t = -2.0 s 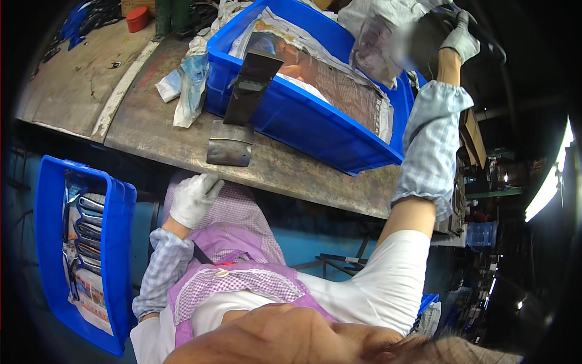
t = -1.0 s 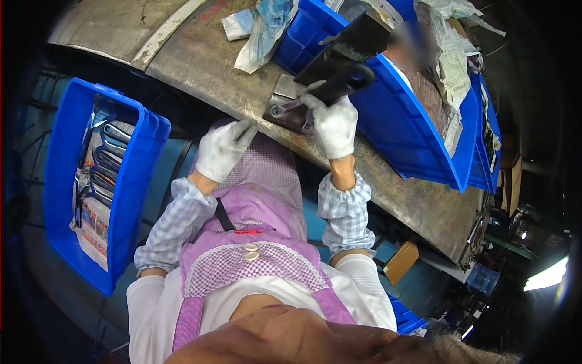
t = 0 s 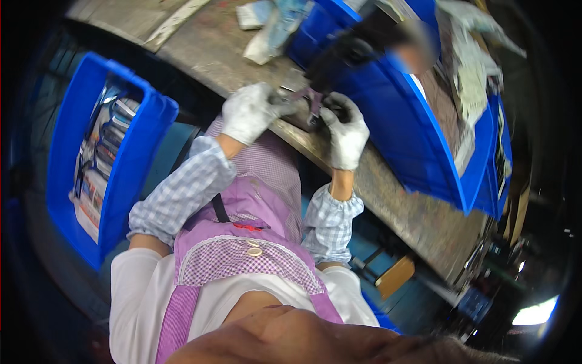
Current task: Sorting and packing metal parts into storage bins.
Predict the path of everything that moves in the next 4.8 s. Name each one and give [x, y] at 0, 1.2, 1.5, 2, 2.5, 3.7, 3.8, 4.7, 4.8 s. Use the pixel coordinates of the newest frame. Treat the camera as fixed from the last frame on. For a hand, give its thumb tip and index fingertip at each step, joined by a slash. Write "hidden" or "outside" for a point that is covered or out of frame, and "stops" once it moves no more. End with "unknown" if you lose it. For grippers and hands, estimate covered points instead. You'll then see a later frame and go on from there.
newspaper sheet with large brown picture: [436, 100] [436, 100] [404, 72] [437, 70] [416, 104] [370, 65] [373, 63] [368, 35] [365, 35]
crumpled white newspaper sheet: [471, 77] [471, 77] [471, 77] [471, 77] [477, 63] [441, 63] [444, 66] [457, 74] [455, 76]
left hand: [295, 111]/[270, 105] [98, 197]/[98, 184] [136, 75]/[142, 62] [371, 52]/[409, 40] [359, 58]/[383, 57] [357, 43]/[361, 45] [362, 42]/[365, 42] [327, 5]/[330, 7] [323, 9]/[321, 9]
right hand: [315, 110]/[326, 97] [347, 142]/[337, 132] [413, 138]/[424, 129] [460, 105]/[465, 102] [453, 90]/[449, 74] [375, 114]/[404, 75] [380, 105]/[403, 75] [402, 79]/[405, 80] [400, 79]/[402, 78]

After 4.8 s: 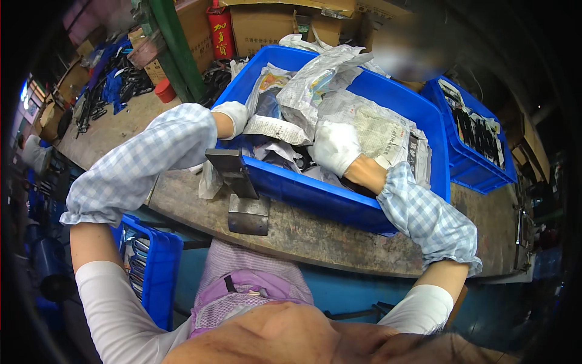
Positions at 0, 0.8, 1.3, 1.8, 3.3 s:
black pan handle with forked metal bracket: hidden [228, 99] [174, 95] [184, 93] [175, 183]
newspaper sheet with large brown picture: [277, 123] [284, 98] [303, 90] [292, 159] [391, 8]
crumpled white newspaper sheet: [344, 107] [352, 91] [363, 81] [347, 114] [296, 8]
left hand: [237, 123]/[238, 122] [250, 86]/[247, 94] [171, 94]/[190, 88] [187, 111]/[200, 96] [181, 190]/[183, 181]
right hand: [316, 143]/[320, 141] [326, 124]/[333, 123] [336, 123]/[346, 121] [343, 193]/[327, 151] outside

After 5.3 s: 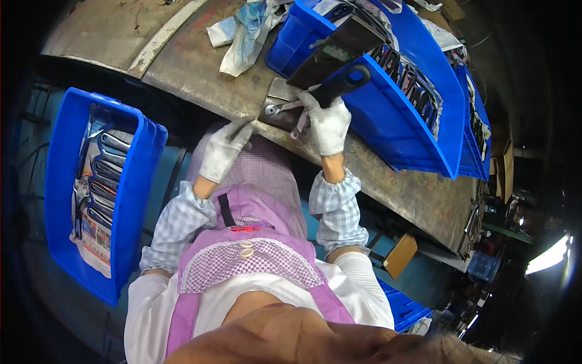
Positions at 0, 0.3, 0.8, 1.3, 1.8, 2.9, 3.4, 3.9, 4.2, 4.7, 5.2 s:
black pan handle with forked metal bracket: [326, 94] [312, 82] [292, 117] [108, 216] hidden hidden hidden hidden hidden [106, 225] [106, 225]
black pan handle with forked metal bracket: hidden hidden hidden hidden hidden outside [297, 148] [314, 82] [312, 75] [227, 176] [104, 245]
left hand: [240, 125]/[241, 119] [264, 118]/[263, 108] [284, 114]/[265, 112] [103, 192]/[106, 193] [78, 226]/[79, 213] [222, 21]/outside [266, 153]/[266, 147] [265, 115]/[258, 108] [286, 113]/[260, 114] [249, 146]/[250, 141] [117, 252]/[119, 247]
right hand: [307, 100]/[309, 100] [298, 98]/[301, 91] [299, 111]/[306, 94] [253, 125]/[237, 112] [292, 150]/[283, 143] [411, 1]/outside [268, 153]/[267, 134] [295, 96]/[299, 90] [302, 121]/[312, 112] [260, 132]/[247, 125] [281, 137]/[268, 135]

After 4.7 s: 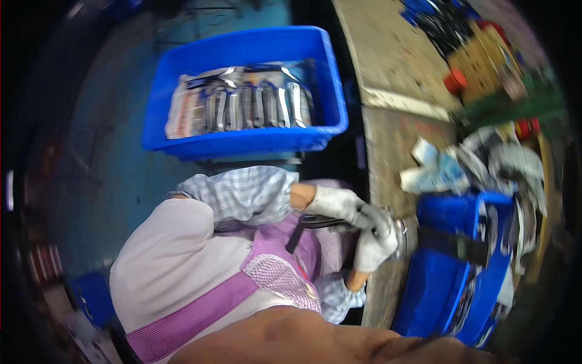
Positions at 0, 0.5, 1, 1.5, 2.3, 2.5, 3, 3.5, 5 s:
black pan handle with forked metal bracket: [329, 221] [187, 115] hidden hidden hidden hidden [184, 121] [184, 121] hidden
black pan handle with forked metal bracket: hidden hidden hidden [508, 267] [428, 225] [432, 225] [364, 221] [169, 121] hidden
left hand: [361, 224]/[359, 221] [184, 131]/[189, 132] [244, 103]/[244, 85] [332, 167]/[342, 161] [386, 224]/[380, 209] [392, 228]/[384, 211] [385, 207]/[378, 223] [177, 111]/[167, 112] [445, 191]/[463, 181]
right hand: [374, 225]/[376, 213] [368, 240]/[365, 229] [477, 260]/[481, 256] [504, 264]/[511, 259] [412, 250]/[419, 246] [388, 245]/[401, 250] [381, 219]/[389, 209] [353, 207]/[349, 192] [513, 218]/[515, 200]

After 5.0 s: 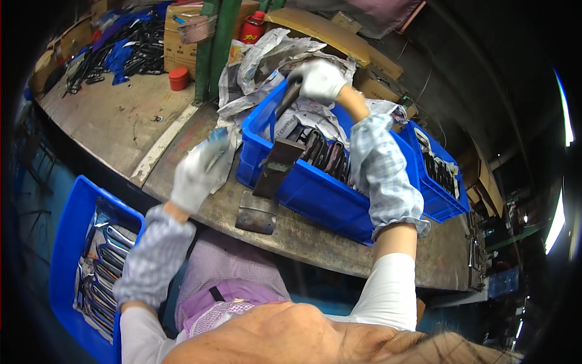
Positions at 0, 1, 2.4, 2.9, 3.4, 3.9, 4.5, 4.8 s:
black pan handle with forked metal bracket: [289, 96] [275, 220] [301, 223] [296, 226] [298, 223] [296, 223] [297, 224] [298, 231]
newspaper sheet with large brown picture: [318, 60] [318, 60] [318, 60] [313, 68] [269, 58] [252, 68] [247, 64] [273, 3]
crumpled white newspaper sheet: [268, 55] [268, 55] [268, 55] [266, 48] [255, 66] [233, 79] [231, 75] [209, 52]
white paper sheet with dark logo: hidden hidden hidden hidden [315, 44] [308, 23] [316, 32] [281, 56]
left hand: [227, 163]/[225, 142] [244, 247]/[243, 245] [220, 111]/[215, 98] [283, 74]/[277, 62] [276, 32]/[282, 36] [256, 39]/[264, 44] [256, 40]/[252, 34] [194, 13]/outside
right hand: [303, 91]/[291, 81] [256, 227]/[258, 225] [283, 228]/[282, 230] [281, 234]/[281, 234] [283, 229]/[282, 231] [280, 227]/[282, 232] [281, 228]/[283, 233] [283, 233]/[283, 236]

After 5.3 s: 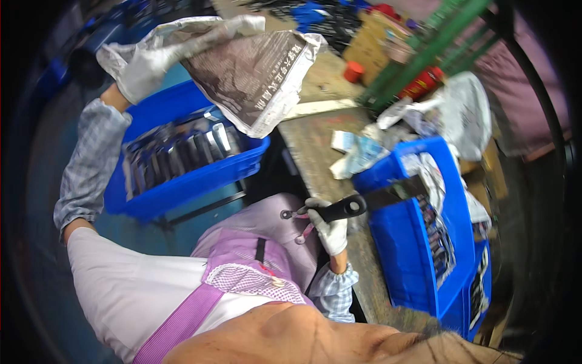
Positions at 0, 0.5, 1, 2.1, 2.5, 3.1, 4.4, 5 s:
black pan handle with forked metal bracket: [329, 213] [241, 126] [226, 142] [195, 107] [212, 99] [232, 138] [231, 138] [210, 106]
newspaper sheet with large brown picture: [250, 77] [212, 140] [208, 163] [206, 132] [214, 137] [225, 145] stops
crumpled white newspaper sheet: [159, 45] [151, 131] [162, 143] [166, 157] [169, 163] [176, 150] [176, 150] [151, 135]
left hand: [170, 64]/[192, 46] [192, 162]/[188, 153] [152, 176]/[150, 164] [154, 164]/[144, 150] [151, 169]/[140, 156] [206, 113]/[202, 112] [193, 107]/[193, 97] [128, 149]/[123, 131]
right hand: [310, 213]/[309, 204] [229, 136]/[228, 138] [218, 150]/[228, 151] [202, 105]/[196, 102] [217, 108]/[215, 105] [236, 149]/[241, 150] [234, 147]/[238, 148] [211, 116]/[210, 118]

